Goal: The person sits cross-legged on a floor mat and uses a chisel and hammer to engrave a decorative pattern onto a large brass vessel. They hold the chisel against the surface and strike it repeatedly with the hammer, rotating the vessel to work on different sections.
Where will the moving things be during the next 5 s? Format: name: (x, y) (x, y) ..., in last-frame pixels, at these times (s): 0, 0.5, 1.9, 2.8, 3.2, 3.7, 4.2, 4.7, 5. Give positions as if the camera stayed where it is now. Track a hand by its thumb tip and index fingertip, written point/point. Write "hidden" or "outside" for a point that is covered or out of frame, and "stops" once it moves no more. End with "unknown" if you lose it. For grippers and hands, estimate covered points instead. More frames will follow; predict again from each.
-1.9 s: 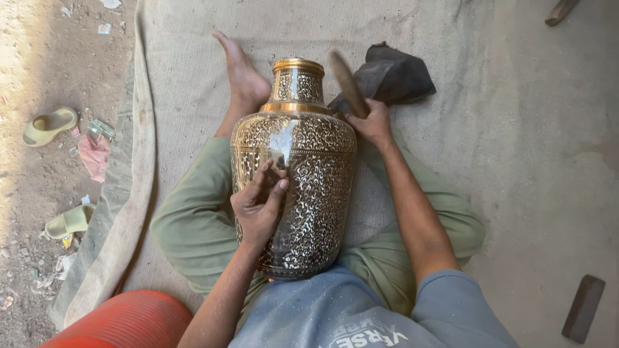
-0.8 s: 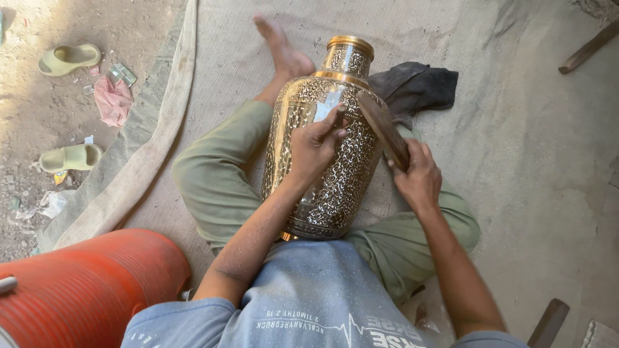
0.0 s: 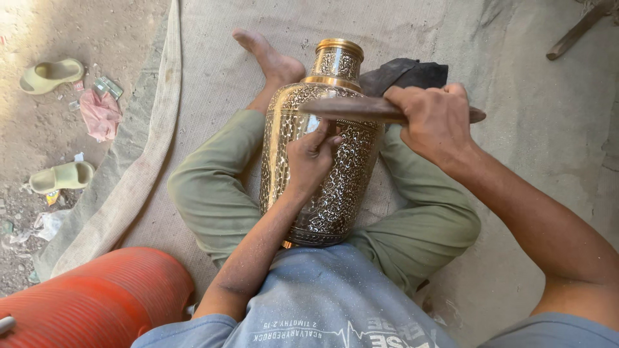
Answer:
small metal chisel: (331, 130) (315, 125) (321, 123) (332, 125) (312, 121) (355, 98) (357, 111) (347, 113) (344, 114)
wooden mallet stick: (387, 110) (358, 93) (371, 109) (397, 76) (380, 96) (398, 127) (405, 111) (396, 121) (377, 120)
left hand: (337, 135)/(335, 111) (319, 135)/(318, 114) (325, 134)/(325, 109) (334, 136)/(331, 109) (324, 133)/(311, 105) (354, 118)/(362, 82) (350, 125)/(365, 102) (345, 125)/(354, 116) (341, 124)/(353, 113)
right hand: (399, 111)/(387, 91) (377, 116)/(371, 93) (387, 122)/(380, 106) (388, 108)/(381, 84) (411, 117)/(407, 98) (378, 168)/(396, 147) (391, 141)/(408, 113) (385, 144)/(398, 124) (384, 143)/(399, 124)

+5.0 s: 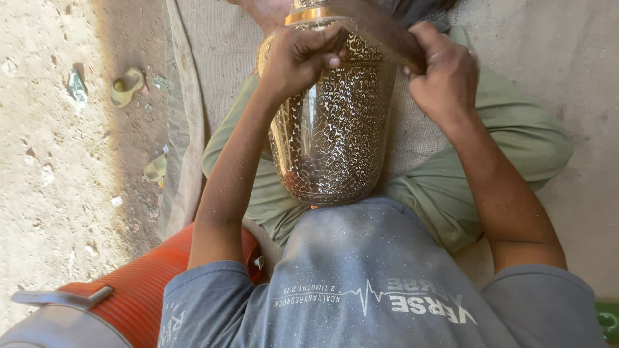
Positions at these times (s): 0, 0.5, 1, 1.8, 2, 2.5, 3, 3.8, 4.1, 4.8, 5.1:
small metal chisel: (339, 43) (341, 38) (342, 36) (350, 30) (350, 32) (338, 36) (339, 31) (343, 33) stops
wooden mallet stick: (385, 34) (409, 34) (409, 36) (451, 19) (411, 18) (403, 20) (381, 1) (390, 9) outside outside outside
left hand: (338, 56)/(349, 37) (341, 55)/(350, 36) (341, 52)/(350, 40) (351, 47)/(361, 30) (355, 44)/(365, 21) (343, 55)/(347, 30) (344, 51)/(343, 11) (347, 50)/(351, 14) (348, 49)/(353, 12) (348, 49)/(355, 16) (350, 48)/(358, 18)
right hand: (401, 61)/(414, 30) (410, 62)/(417, 39) (415, 64)/(428, 33) (427, 56)/(442, 27) (417, 54)/(424, 30) (418, 63)/(421, 32) (411, 23)/outside (413, 39)/(416, 8) (416, 41)/(417, 9) (419, 45)/(421, 12) (428, 42)/(424, 18)

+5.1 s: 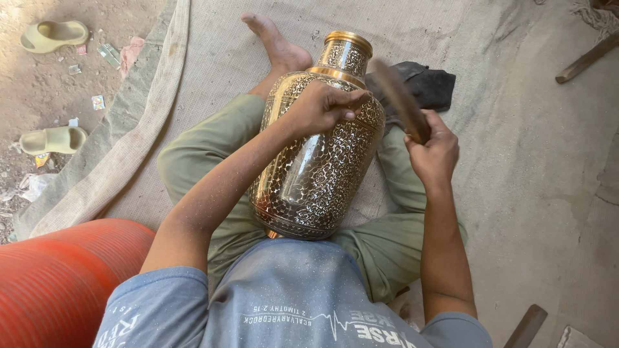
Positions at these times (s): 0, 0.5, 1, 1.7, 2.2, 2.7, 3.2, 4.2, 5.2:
small metal chisel: (359, 102) (365, 101) (346, 102) (348, 100) (349, 101) (337, 104) (327, 101) (338, 101) (328, 105)
wooden mallet stick: (401, 102) (435, 92) (392, 111) (413, 56) (383, 90) (387, 75) (369, 98) (402, 69) (368, 67)
left hand: (356, 113)/(370, 97) (360, 112)/(377, 93) (349, 116)/(355, 87) (350, 112)/(355, 86) (350, 114)/(354, 88) (339, 117)/(346, 99) (326, 115)/(331, 94) (335, 112)/(348, 98) (332, 120)/(332, 94)
right hand: (404, 134)/(408, 118) (406, 128)/(424, 102) (404, 141)/(409, 121) (402, 111)/(402, 88) (403, 116)/(400, 99) (393, 120)/(395, 97) (387, 120)/(389, 103) (385, 124)/(390, 107) (392, 102)/(385, 77)

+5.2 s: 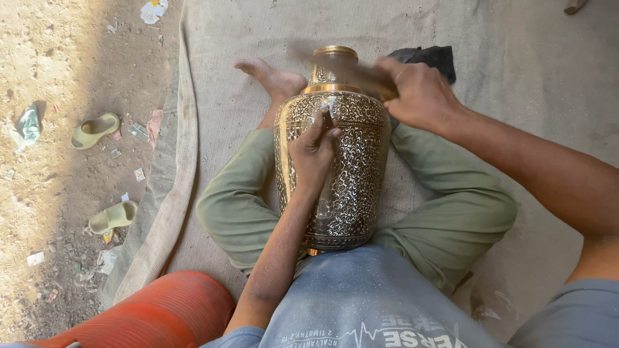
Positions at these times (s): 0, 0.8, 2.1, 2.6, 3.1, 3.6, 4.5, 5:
small metal chisel: (328, 119) (326, 120) (335, 118) (332, 118) (307, 115) (331, 133) stops
wooden mallet stick: (353, 72) (355, 68) (379, 95) (389, 90) (385, 93) (387, 125) (362, 99) (362, 98)
left hand: (336, 131)/(328, 108) (333, 129)/(325, 106) (342, 127)/(343, 115) (341, 127)/(331, 104) (320, 123)/(310, 105) (339, 145)/(329, 117) (334, 142)/(331, 126) (337, 143)/(337, 130)
right hand: (387, 96)/(372, 76) (388, 101)/(377, 83) (402, 100)/(386, 85) (414, 95)/(397, 82) (410, 113)/(409, 91) (399, 155)/(409, 131) (391, 108)/(380, 96) (392, 115)/(375, 103)

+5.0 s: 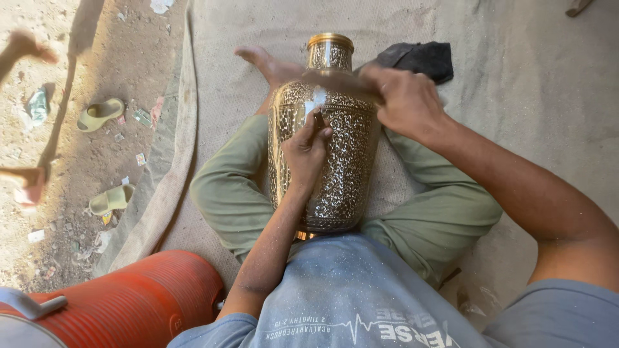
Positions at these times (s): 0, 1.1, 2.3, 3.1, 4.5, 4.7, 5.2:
engraved brass vase: (324, 145) (324, 145) (322, 145) (322, 152) (318, 160) (319, 156) (325, 156)
small metal chisel: (319, 120) (320, 124) (318, 120) (322, 123) (379, 89) (392, 69) (385, 88)
wooden mallet stick: (353, 84) (367, 104) (381, 97) (518, 241) hidden hidden hidden
left hand: (327, 127)/(327, 114) (327, 127)/(330, 121) (325, 129)/(315, 108) (331, 131)/(321, 106) (382, 112)/(382, 67) (416, 75)/(418, 36) (391, 93)/(403, 80)
right hand: (381, 102)/(365, 90) (377, 106)/(369, 92) (395, 106)/(384, 90) (483, 257)/(499, 241) (445, 253)/(446, 249) (443, 255)/(443, 251) (449, 276)/(448, 272)

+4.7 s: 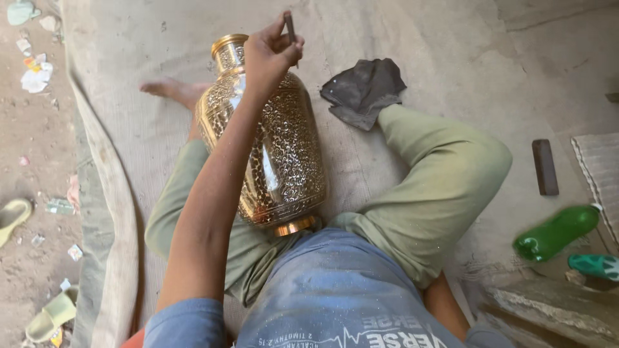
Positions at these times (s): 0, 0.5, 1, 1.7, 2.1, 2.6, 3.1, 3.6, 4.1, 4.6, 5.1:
engraved brass vase: (261, 140) (268, 142) (269, 139) (267, 133) (267, 138) (265, 135) (266, 135) (277, 135) (269, 134) (275, 135) (259, 130)
small metal chisel: (291, 33) (293, 58) (292, 59) (286, 62) (286, 59) (284, 63) (281, 59) (286, 59) (280, 61) (241, 65) (203, 115)
wooden mallet stick: hidden hidden hidden (479, 247) (460, 136) (444, 149) (439, 209) (438, 209) (417, 194) (482, 153) (344, 164)
left hand: (312, 29)/outside (301, 60)/(305, 47) (295, 68)/(293, 40) (292, 69)/(294, 44) (289, 69)/(293, 44) (284, 68)/(293, 64) (281, 67)/(290, 56) (296, 62)/(300, 60) (282, 71)/(283, 51) (253, 73)/(240, 48) (217, 122)/(199, 103)
right hand: (408, 194)/(407, 192) (422, 209)/(420, 208) (427, 231)/(424, 229) (464, 248)/(465, 253) (433, 159)/(460, 153) (446, 176)/(430, 169) (421, 191)/(418, 193) (426, 201)/(420, 196) (410, 204)/(421, 197) (464, 155)/(469, 161) (339, 178)/(336, 176)

